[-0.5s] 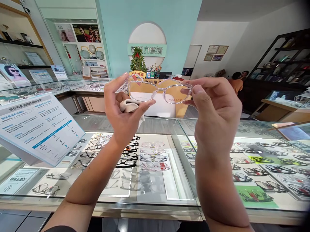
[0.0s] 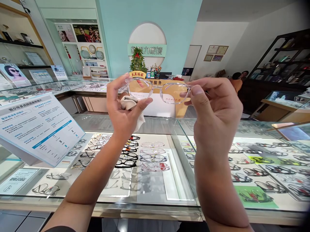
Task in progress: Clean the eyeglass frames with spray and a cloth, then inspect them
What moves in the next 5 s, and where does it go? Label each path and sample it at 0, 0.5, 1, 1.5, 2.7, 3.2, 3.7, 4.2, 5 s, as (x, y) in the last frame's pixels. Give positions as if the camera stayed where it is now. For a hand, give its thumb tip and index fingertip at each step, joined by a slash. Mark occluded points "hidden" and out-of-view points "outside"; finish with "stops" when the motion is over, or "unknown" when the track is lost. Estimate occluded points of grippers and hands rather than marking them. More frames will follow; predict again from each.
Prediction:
clear pink eyeglasses: (158, 89) (158, 89) (159, 91) (161, 92) (157, 93) (161, 109) (158, 108) (155, 109) (163, 97)
beige cleaning cloth: (131, 105) (131, 105) (132, 105) (133, 106) (135, 111) (139, 113) (138, 113) (137, 114) (139, 111)
left hand: (151, 109)/(127, 77) (149, 101)/(131, 77) (154, 104)/(132, 77) (157, 106)/(136, 79) (153, 98)/(137, 86) (162, 115)/(150, 91) (157, 108)/(152, 103) (155, 106)/(149, 105) (161, 103)/(154, 108)
right hand: (192, 88)/(190, 89) (191, 88)/(191, 90) (196, 88)/(186, 88) (195, 86)/(190, 90) (188, 85)/(181, 93) (162, 103)/(161, 110) (159, 105)/(158, 112) (157, 109)/(155, 115) (163, 97)/(162, 101)

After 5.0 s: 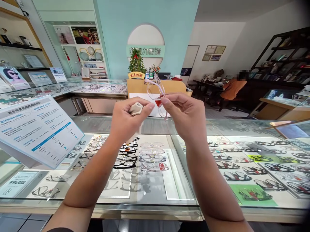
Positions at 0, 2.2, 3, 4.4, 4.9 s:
clear pink eyeglasses: (159, 98) (153, 137) (147, 143) stops
beige cleaning cloth: (136, 111) (129, 134) (85, 158) (83, 155) (83, 155)
left hand: (158, 104)/(151, 109) (154, 138)/(154, 138) (100, 141)/(99, 141) unknown
right hand: (159, 98)/(159, 102) (160, 104)/(165, 107) (146, 123)/(157, 126) unknown

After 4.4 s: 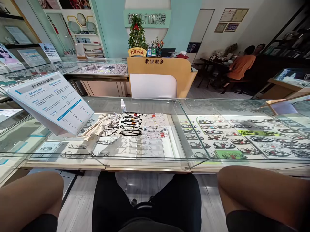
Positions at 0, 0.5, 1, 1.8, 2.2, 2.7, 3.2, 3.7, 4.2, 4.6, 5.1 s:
black eyeglasses: (130, 133) (130, 133) (130, 133) (146, 107) (146, 107) (147, 108) (142, 103) (146, 105) (149, 105) stops
small white spray bottle: (123, 106) (123, 106) (123, 106) (123, 106) (123, 106) (123, 106) (123, 106) (123, 106) (123, 105) (123, 105) (120, 97)

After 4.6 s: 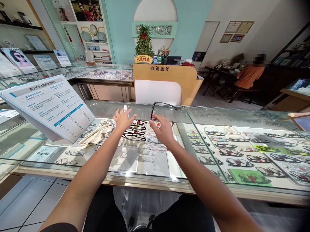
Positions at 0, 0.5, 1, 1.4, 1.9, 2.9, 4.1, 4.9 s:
beige cleaning cloth: (98, 134) (98, 134) (98, 134) (98, 134) (98, 134) (98, 134) (95, 134) (101, 113)
black eyeglasses: (154, 114) (155, 112) (157, 111) (155, 113) (142, 121) (151, 115) stops
small white spray bottle: (125, 111) (123, 103) (136, 113) (135, 115) (134, 118) (121, 106) (126, 112) (126, 112)
left hand: (135, 114)/(131, 110) (132, 105)/(127, 96) (140, 113)/(137, 109) (129, 99)/(138, 116) (138, 109)/(134, 123) (124, 107)/(125, 107) (106, 123)/(105, 123) (95, 99)/(96, 102)
right hand: (149, 121)/(149, 117) (152, 119)/(151, 114) (153, 116)/(152, 113) (151, 116)/(150, 115) (143, 127)/(139, 127) (151, 118)/(147, 116) stops

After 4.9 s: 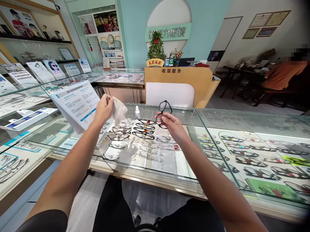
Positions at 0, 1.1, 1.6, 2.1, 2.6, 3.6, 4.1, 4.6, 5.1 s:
beige cleaning cloth: (118, 111) (156, 121) (152, 119) (156, 120) (157, 123) (161, 120) (164, 121) stops
left hand: (112, 100)/(113, 102) (155, 112)/(149, 117) (155, 113)/(150, 117) (159, 117)/(154, 116) (159, 119)/(160, 124) (162, 121)/(159, 125) (164, 120)/(160, 125) (164, 121)/(159, 123) (164, 122)/(160, 126)
right hand: (161, 116)/(157, 114) (161, 115)/(158, 113) (159, 117)/(157, 113) (158, 117)/(157, 114) (158, 118)/(156, 116) (160, 118)/(158, 121) (162, 116)/(157, 122) (162, 115)/(157, 122) (163, 115)/(160, 123)

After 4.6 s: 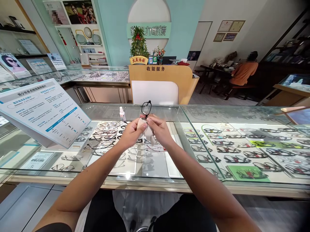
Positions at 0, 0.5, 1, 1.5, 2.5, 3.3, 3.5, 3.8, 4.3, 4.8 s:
beige cleaning cloth: (146, 128) (146, 130) (147, 130) (137, 126) (136, 129) (137, 127) (133, 128) (130, 121) (128, 120) (132, 123)
black eyeglasses: (146, 116) (147, 117) (147, 117) (148, 116) (143, 123) (143, 124) (140, 127) (142, 122) (151, 120) (149, 126)
left hand: (149, 124)/(145, 126) (149, 125)/(146, 129) (145, 119)/(142, 129) (135, 111)/(139, 119) (143, 123)/(140, 121) (143, 122)/(139, 122) (138, 114)/(136, 124) (122, 107)/(127, 115) (142, 122)/(133, 109) (147, 127)/(140, 113)
right hand: (146, 118)/(142, 125) (147, 117)/(145, 125) (147, 117)/(143, 124) (149, 117)/(143, 120) (142, 124)/(139, 129) (141, 125)/(139, 130) (138, 127)/(136, 132) (145, 121)/(139, 126) (151, 118)/(150, 125) (149, 123)/(151, 131)

